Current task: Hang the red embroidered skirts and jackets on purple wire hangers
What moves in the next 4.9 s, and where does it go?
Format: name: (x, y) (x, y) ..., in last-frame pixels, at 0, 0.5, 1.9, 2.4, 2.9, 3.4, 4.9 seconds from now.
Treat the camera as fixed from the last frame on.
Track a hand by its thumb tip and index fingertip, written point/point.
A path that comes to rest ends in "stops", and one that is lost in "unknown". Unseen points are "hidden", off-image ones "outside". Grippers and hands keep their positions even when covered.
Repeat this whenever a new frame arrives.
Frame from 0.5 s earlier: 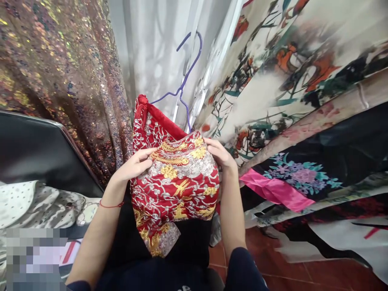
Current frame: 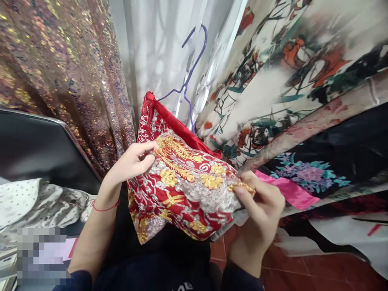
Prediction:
red and gold embroidered jacket: (181, 190) (133, 175) (165, 192) (148, 159) (13, 128) outside (33, 144)
red embroidered skirt: (161, 123) (161, 123) (161, 123) (161, 123) (161, 123) (161, 123) (166, 158)
left hand: (151, 157)/(153, 162) (99, 134)/(113, 130) (155, 179)/(172, 142) (134, 171)/(144, 155) unknown
right hand: (234, 184)/(247, 199) (136, 227)/(137, 226) (203, 154)/(204, 152) (201, 129)/(207, 129) (77, 165)/(86, 170) (81, 182)/(84, 185) (153, 129)/(157, 132)

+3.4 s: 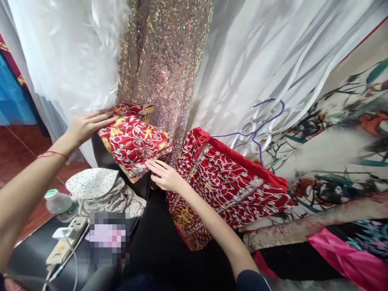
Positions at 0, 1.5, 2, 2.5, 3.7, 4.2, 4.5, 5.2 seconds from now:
red and gold embroidered jacket: (133, 141) (143, 145) hidden hidden (146, 143) stops
red embroidered skirt: (221, 186) (228, 185) (227, 184) (229, 187) (236, 184) (238, 186) (234, 185) (238, 187)
left hand: (105, 124)/(114, 123) (156, 119)/(149, 118) unknown
right hand: (155, 179)/(154, 182) (215, 153)/(216, 156) (215, 153)/(216, 156) (214, 155)/(216, 157) (202, 174)/(203, 175) (201, 177)/(201, 178) (191, 188)/(193, 193) (204, 187)/(205, 190)

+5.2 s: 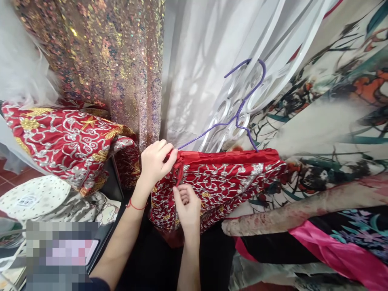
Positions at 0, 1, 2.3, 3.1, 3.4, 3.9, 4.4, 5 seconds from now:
left hand: (176, 149)/(172, 156) (174, 150)/(173, 156) (186, 165)/(175, 161) (179, 163)/(173, 158) (170, 166)/(174, 157) (187, 165)/(171, 161) (188, 153)/(168, 161) (191, 154)/(169, 161)
right hand: (174, 188)/(176, 191) (184, 152)/(182, 164) (188, 190)/(191, 196) (221, 213)/(223, 218) (192, 210)/(197, 203) (183, 174)/(182, 173) (180, 163)/(180, 167) (180, 179)/(178, 189)

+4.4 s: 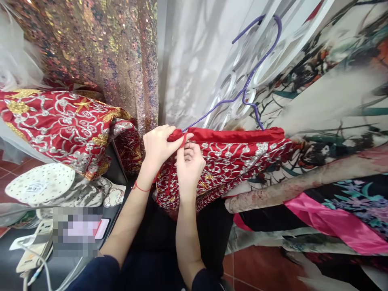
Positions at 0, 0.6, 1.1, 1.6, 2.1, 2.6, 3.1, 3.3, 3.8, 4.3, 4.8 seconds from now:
red embroidered skirt: (217, 163) (217, 164) (219, 163) (209, 164) (207, 161) (204, 163) (205, 171) (208, 170) (204, 177) (190, 189) (192, 190)
left hand: (189, 134)/(169, 144) (192, 135)/(169, 144) (191, 137)/(181, 129) (192, 138)/(170, 144) (193, 134)/(171, 139) (168, 120)/(158, 105) (177, 107)/(170, 96) (167, 104)/(166, 105) (161, 119)/(159, 120) (151, 122)/(149, 123) (154, 130)/(152, 131)
right hand: (181, 145)/(181, 149) (182, 161)/(180, 170) (178, 159)/(176, 169) (170, 158)/(168, 168) (173, 176)/(172, 181) (246, 147)/(258, 136) (269, 187)/(273, 187) (277, 188)/(279, 186) (281, 196)/(283, 196) (252, 234)/(249, 237) (252, 218)/(250, 218)

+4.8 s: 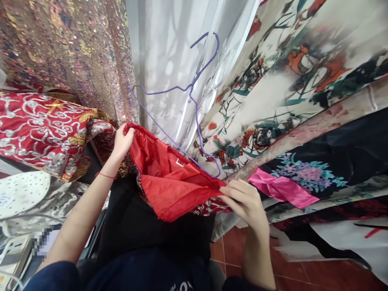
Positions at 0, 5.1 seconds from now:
red embroidered skirt: (173, 179) (122, 187)
left hand: (134, 130)/(133, 131) (97, 156)/(101, 158)
right hand: (220, 193)/(219, 194) (169, 177)/(171, 141)

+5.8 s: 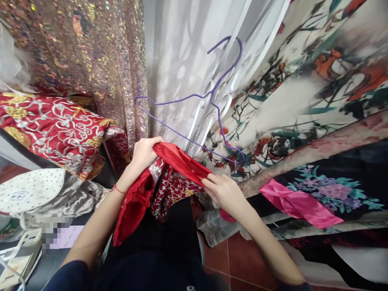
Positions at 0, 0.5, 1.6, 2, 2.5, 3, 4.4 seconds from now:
red embroidered skirt: (167, 179) (179, 182) (201, 185) (208, 185) (196, 191) (188, 182) (180, 171)
left hand: (160, 148)/(164, 148) (189, 143)/(183, 145) (194, 161)/(182, 165) (192, 160)/(177, 165) (181, 156)/(178, 150) (168, 196)/(167, 187) (144, 118)/(139, 118)
right hand: (205, 185)/(202, 185) (234, 182)/(223, 179) (265, 161)/(258, 154) (259, 171)/(249, 167) (235, 166)/(234, 167) (240, 166)/(237, 164) (239, 168)/(232, 160)

